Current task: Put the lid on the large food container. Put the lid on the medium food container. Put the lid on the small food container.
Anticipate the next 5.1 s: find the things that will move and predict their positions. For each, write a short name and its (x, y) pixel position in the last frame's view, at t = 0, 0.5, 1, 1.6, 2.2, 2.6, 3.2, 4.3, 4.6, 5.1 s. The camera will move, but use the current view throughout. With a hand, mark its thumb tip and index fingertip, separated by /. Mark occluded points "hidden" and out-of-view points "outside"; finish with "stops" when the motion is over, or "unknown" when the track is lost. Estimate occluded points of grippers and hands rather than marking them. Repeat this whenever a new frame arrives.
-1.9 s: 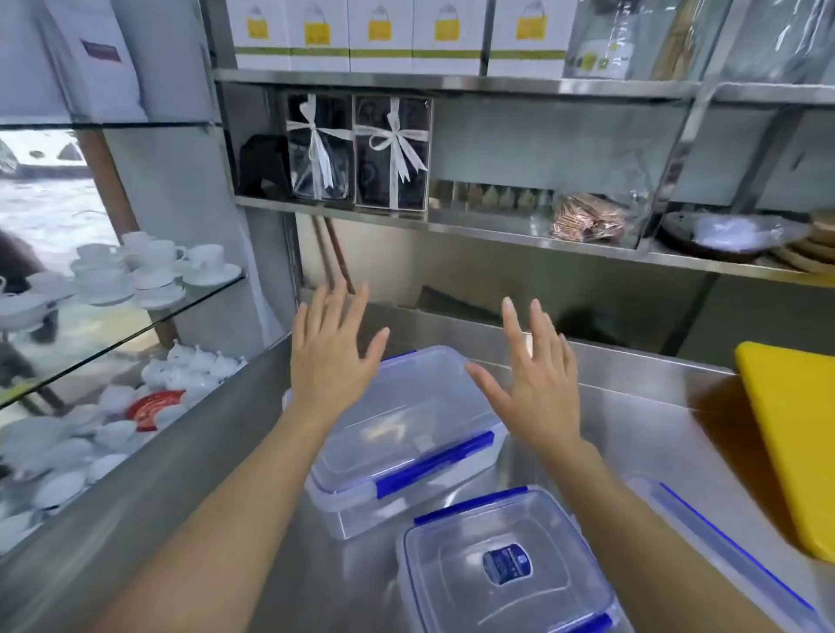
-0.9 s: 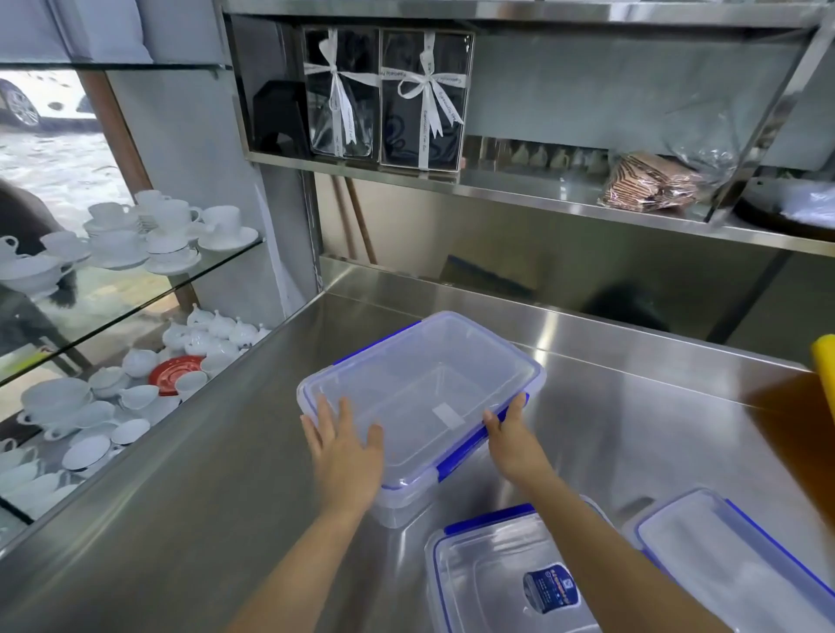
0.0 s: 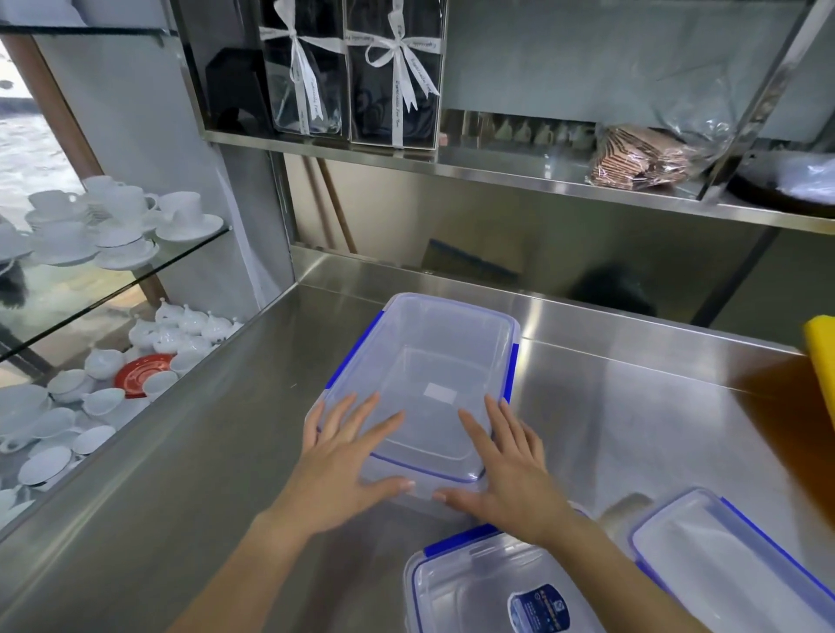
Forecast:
large clear food container with blue clips: (425, 392) (443, 351) (438, 355) stops
small clear food container with blue label: (515, 595) (515, 595) (515, 595) (517, 605) (538, 564) (562, 546) (581, 442) (590, 376) stops
medium clear food container with blue clips: (733, 572) (733, 572) (733, 572) (733, 572) (733, 572) (733, 572) (733, 572) (733, 572) (770, 605) (779, 577)
left hand: (414, 481)/(406, 406) (443, 416)/(430, 362) (451, 427)/(436, 372) (495, 516)/(480, 510) (488, 538)/(479, 526) outside/(506, 504) (555, 530)/(544, 495) (638, 482)/(593, 450) outside/(683, 580) (766, 617)/(709, 557)
right hand: (443, 492)/(460, 399) (462, 422)/(480, 357) (491, 430)/(502, 374) (647, 603)/(661, 601) (564, 607)/(602, 532) outside/(566, 557) (579, 568)/(603, 531) (667, 455)/(688, 416) (774, 581)/(812, 528) (824, 572)/outside

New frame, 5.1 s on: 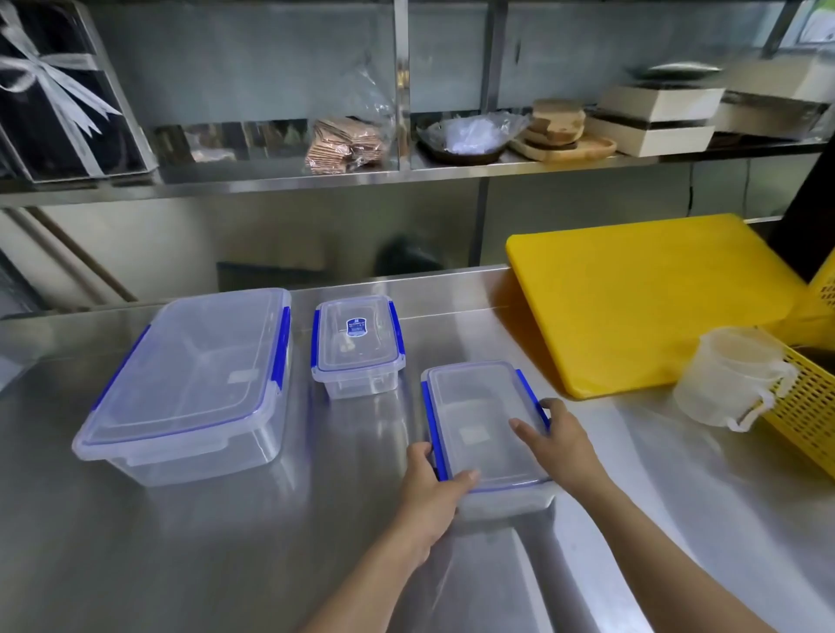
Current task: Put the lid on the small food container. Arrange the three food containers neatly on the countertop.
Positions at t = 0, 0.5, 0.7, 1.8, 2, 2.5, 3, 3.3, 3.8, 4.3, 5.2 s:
large clear food container with blue clips: (193, 384) (193, 384) (193, 384) (193, 384) (193, 384) (193, 384) (245, 368) (235, 364) (141, 386) stops
small clear food container with blue label: (357, 343) (357, 343) (357, 343) (357, 343) (357, 343) (357, 343) (357, 343) (357, 343) (357, 343) (353, 337) (328, 329)
medium clear food container with blue clips: (485, 435) (465, 347) (457, 322) (496, 301) (463, 318) stops
left hand: (476, 467)/(445, 445) (455, 383)/(440, 376) (449, 358)/(422, 344) (449, 312)/(417, 298) (372, 304)/(345, 288) (114, 386)/(56, 376) (171, 391)/(175, 386) (159, 384)/(163, 381) (198, 317)/(185, 294) (327, 340)/(308, 333) (277, 292)/(268, 276)
right hand: (510, 416)/(532, 404) (494, 353)/(507, 334) (470, 339)/(484, 320) (473, 316)/(487, 304) (401, 322)/(417, 302) (225, 382)/(265, 365) (256, 381)/(304, 357) (250, 374)/(305, 350) (319, 335)/(334, 326) (359, 361)/(387, 335) (354, 305)/(366, 275)

